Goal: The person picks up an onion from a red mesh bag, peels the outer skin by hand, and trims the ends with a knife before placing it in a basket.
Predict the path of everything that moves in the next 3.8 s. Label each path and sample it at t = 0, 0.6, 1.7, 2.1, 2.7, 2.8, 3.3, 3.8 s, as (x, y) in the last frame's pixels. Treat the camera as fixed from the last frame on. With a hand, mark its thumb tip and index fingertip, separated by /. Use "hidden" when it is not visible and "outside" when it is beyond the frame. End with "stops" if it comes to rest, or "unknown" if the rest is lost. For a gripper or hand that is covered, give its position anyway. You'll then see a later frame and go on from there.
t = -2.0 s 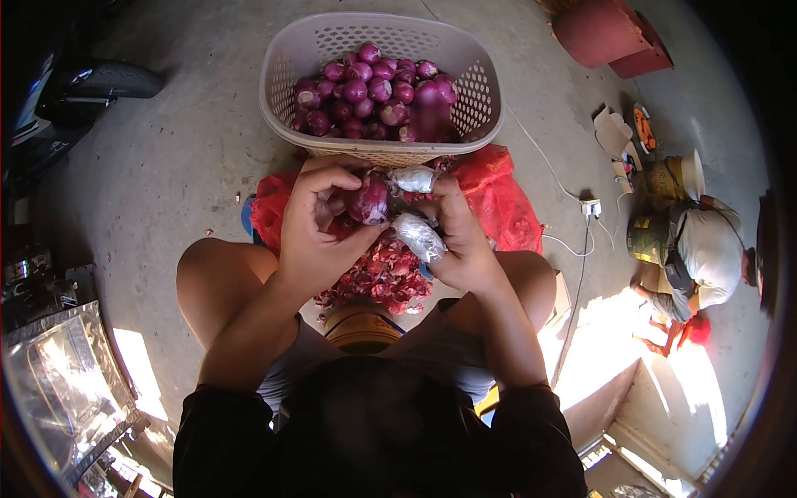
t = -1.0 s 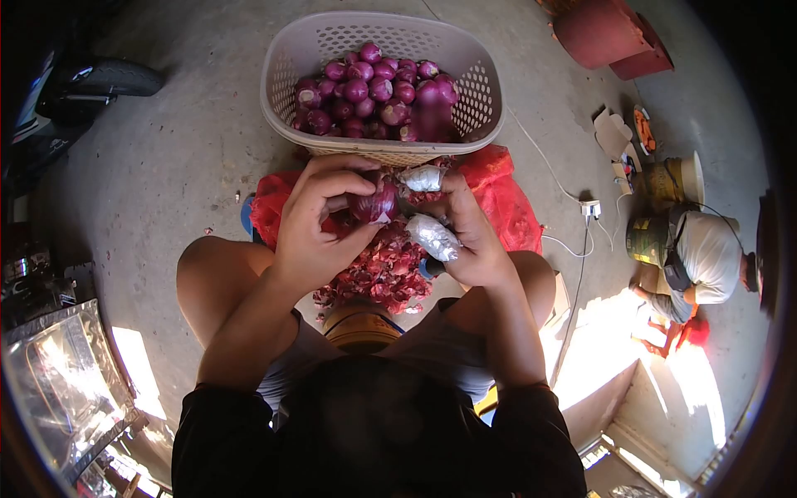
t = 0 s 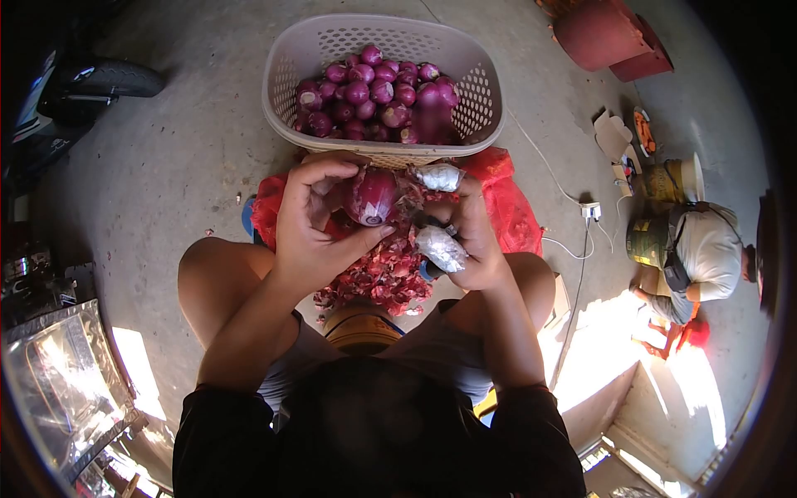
small knife: (427, 220) (423, 210) (415, 214) (429, 198) (429, 212) (427, 215) (416, 212) (418, 198)
left hand: (387, 232)/(353, 169) (387, 240)/(357, 179) (389, 232)/(354, 176) (390, 239)/(352, 177) (337, 178)/(368, 165) (344, 181)/(373, 171) (356, 191)/(389, 174) (363, 195)/(393, 181)
right hand: (413, 243)/(433, 177) (412, 232)/(418, 185) (400, 235)/(413, 185) (423, 216)/(426, 175) (413, 234)/(435, 176) (411, 238)/(433, 173) (402, 239)/(418, 181) (408, 225)/(419, 181)

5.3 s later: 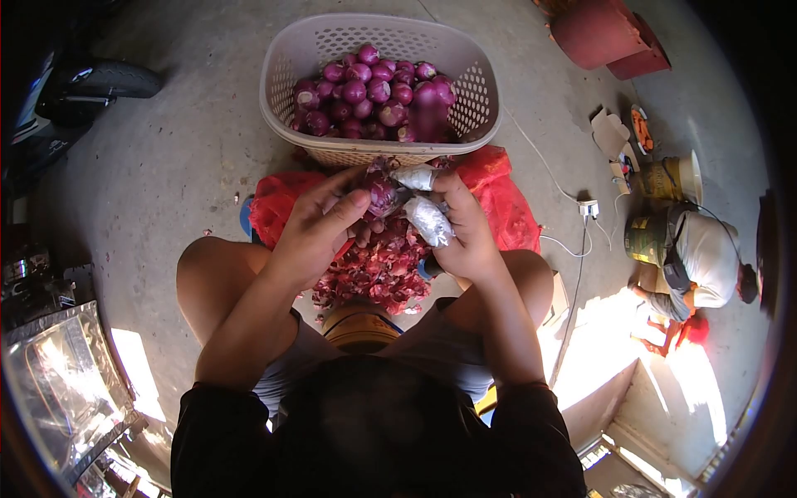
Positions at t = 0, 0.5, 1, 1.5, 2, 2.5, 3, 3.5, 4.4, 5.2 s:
small purple onion: (380, 194) (374, 186) (373, 185) (374, 192) (371, 189) (371, 191) (376, 187) (376, 206) (383, 233) (383, 220)
small knife: (415, 194) (427, 177) (413, 208) (409, 210) (434, 194) (418, 201) (413, 206) (409, 224) (414, 223) (447, 201)
left hand: (363, 193)/(378, 165) (349, 185)/(372, 154) (331, 165)/(376, 175) (330, 163)/(379, 179) (321, 164)/(378, 174) (322, 163)/(375, 177) (330, 168)/(376, 170) (340, 173)/(383, 188) (356, 186)/(393, 205) (341, 171)/(390, 197)
right hand: (407, 217)/(412, 182) (425, 203)/(431, 162) (407, 234)/(424, 180) (396, 236)/(419, 186) (416, 218)/(434, 171) (403, 223)/(418, 182) (402, 227)/(425, 169) (404, 246)/(414, 187) (410, 250)/(413, 199) (437, 227)/(441, 188)

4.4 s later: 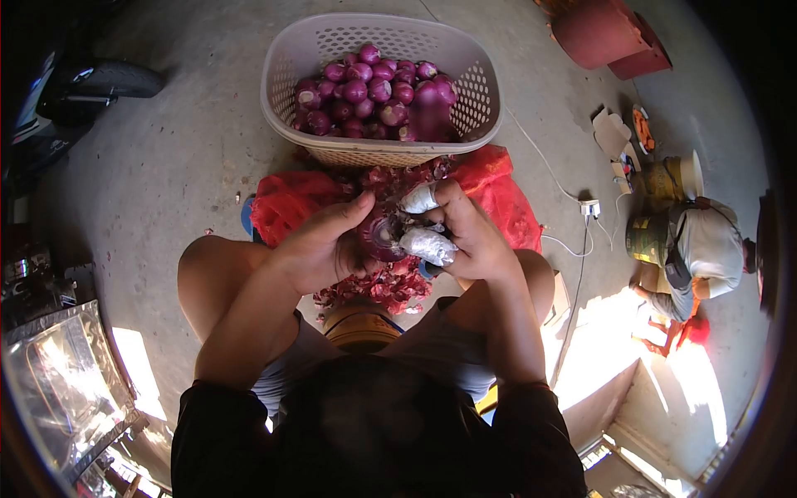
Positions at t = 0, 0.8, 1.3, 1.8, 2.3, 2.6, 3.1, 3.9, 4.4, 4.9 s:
small purple onion: (384, 232) (383, 218) (381, 211) (367, 196) (365, 192) (365, 185) (354, 169) hidden hidden hidden
small knife: (415, 222) (447, 200) (436, 210) (434, 210) (432, 213) (436, 207) (431, 212) (410, 217) (410, 209) (419, 207)
red mesh bag: (285, 202) (285, 202) (285, 202) (285, 202) (285, 202) (285, 202) (285, 202) (285, 202) (285, 202) (297, 222)
left hand: (356, 185)/(393, 204) (342, 169)/(390, 196) (334, 172)/(383, 188) (325, 161)/(369, 183) (325, 160)/(367, 179) (330, 164)/(365, 171) (373, 198)/(343, 142) (354, 136)/(346, 129) (330, 193)/(316, 187) (295, 231)/(293, 226)
right hand: (410, 249)/(413, 197) (437, 225)/(442, 186) (419, 232)/(424, 185) (424, 235)/(421, 195) (424, 233)/(426, 198) (423, 231)/(426, 194) (427, 235)/(420, 191) (407, 239)/(408, 195) (418, 225)/(416, 196) (418, 220)/(418, 195)

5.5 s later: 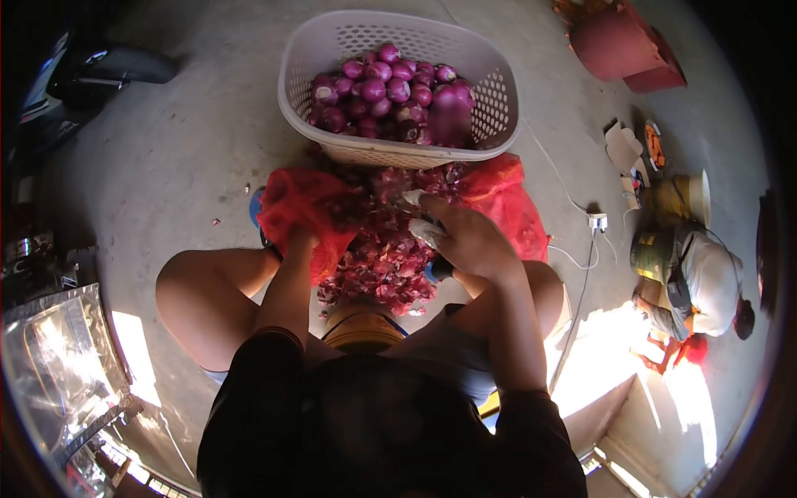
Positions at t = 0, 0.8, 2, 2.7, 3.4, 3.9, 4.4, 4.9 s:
large red onion: hidden hidden hidden (374, 209) (378, 193) (374, 191) stops
red mesh bag: (308, 214) (300, 205) (312, 208) (291, 198) stops
left hand: (314, 236)/(310, 228) (302, 210)/(297, 202) (311, 221)/(310, 210) (364, 233)/(384, 175) (375, 189)/(388, 155) (409, 244)/(385, 138) (403, 248)/(386, 146) (398, 239)/(386, 148)
right hand: (434, 232)/(423, 200) (412, 244)/(416, 207) (429, 239)/(433, 202) (418, 244)/(422, 184) (416, 234)/(430, 177) (410, 234)/(418, 174) (415, 242)/(413, 183) (412, 233)/(410, 188)

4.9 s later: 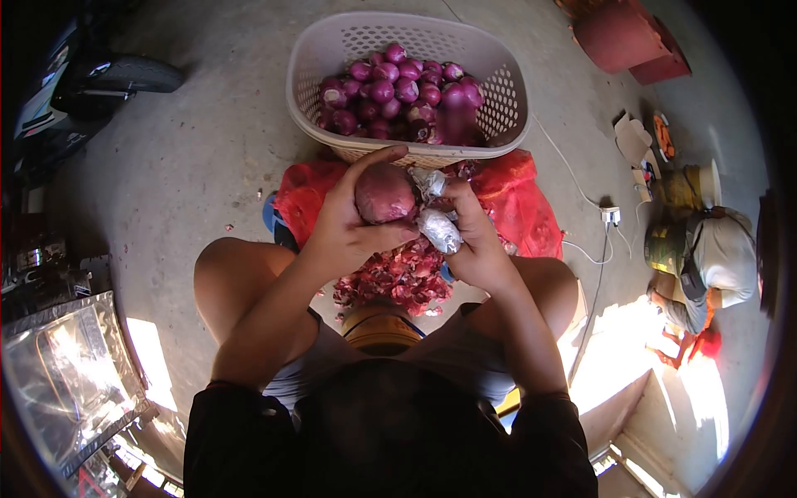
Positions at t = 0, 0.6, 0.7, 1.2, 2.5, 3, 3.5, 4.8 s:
large red onion: (386, 194) (395, 206) (397, 199) (392, 193) (398, 216) (394, 198) (411, 200) (377, 188)
small knife: (430, 204) (433, 199) (434, 198) (435, 209) (432, 204) (443, 220) (461, 214) (445, 216)
left hand: (414, 239)/(399, 148) (366, 164)/(402, 182) (381, 178)/(397, 177) (398, 192)/(390, 153) (370, 172)/(414, 177) (376, 174)/(402, 164) (398, 222)/(413, 163) (375, 165)/(387, 146)
right hand: (427, 233)/(424, 188) (428, 225)/(428, 186) (430, 220)/(431, 185) (431, 229)/(440, 164) (432, 235)/(434, 192) (435, 242)/(439, 172) (438, 233)/(451, 166) (439, 240)/(444, 190)

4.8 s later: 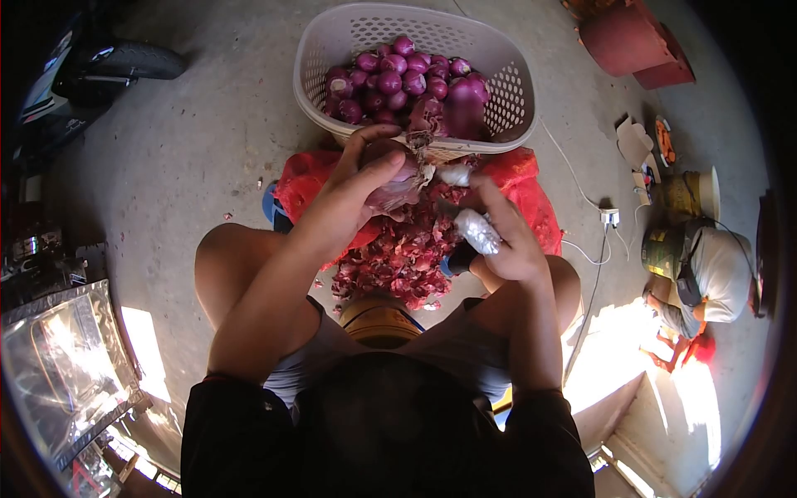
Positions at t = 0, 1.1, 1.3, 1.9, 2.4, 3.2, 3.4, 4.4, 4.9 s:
large red onion: (390, 174) (405, 195) (406, 194) (397, 170) (398, 156) (395, 158) (390, 155) (389, 165) (393, 189)
small knife: (456, 207) (442, 198) (446, 187) (471, 196) (472, 210) (459, 211) (458, 216) (457, 201) (442, 215)
left hand: (390, 151)/(401, 133) (400, 161)/(410, 149) (404, 172)/(409, 153) (395, 174)/(402, 131) (396, 164)/(395, 128) (386, 153)/(391, 130) (379, 149)/(388, 129) (385, 148)/(395, 129) (405, 177)/(403, 158)
right hand: (449, 230)/(455, 180) (432, 226)/(435, 175) (433, 214)/(434, 171) (467, 210)/(461, 174) (459, 230)/(453, 183) (456, 238)/(443, 200) (469, 236)/(450, 206) (469, 229)/(463, 189) (460, 241)/(447, 205)

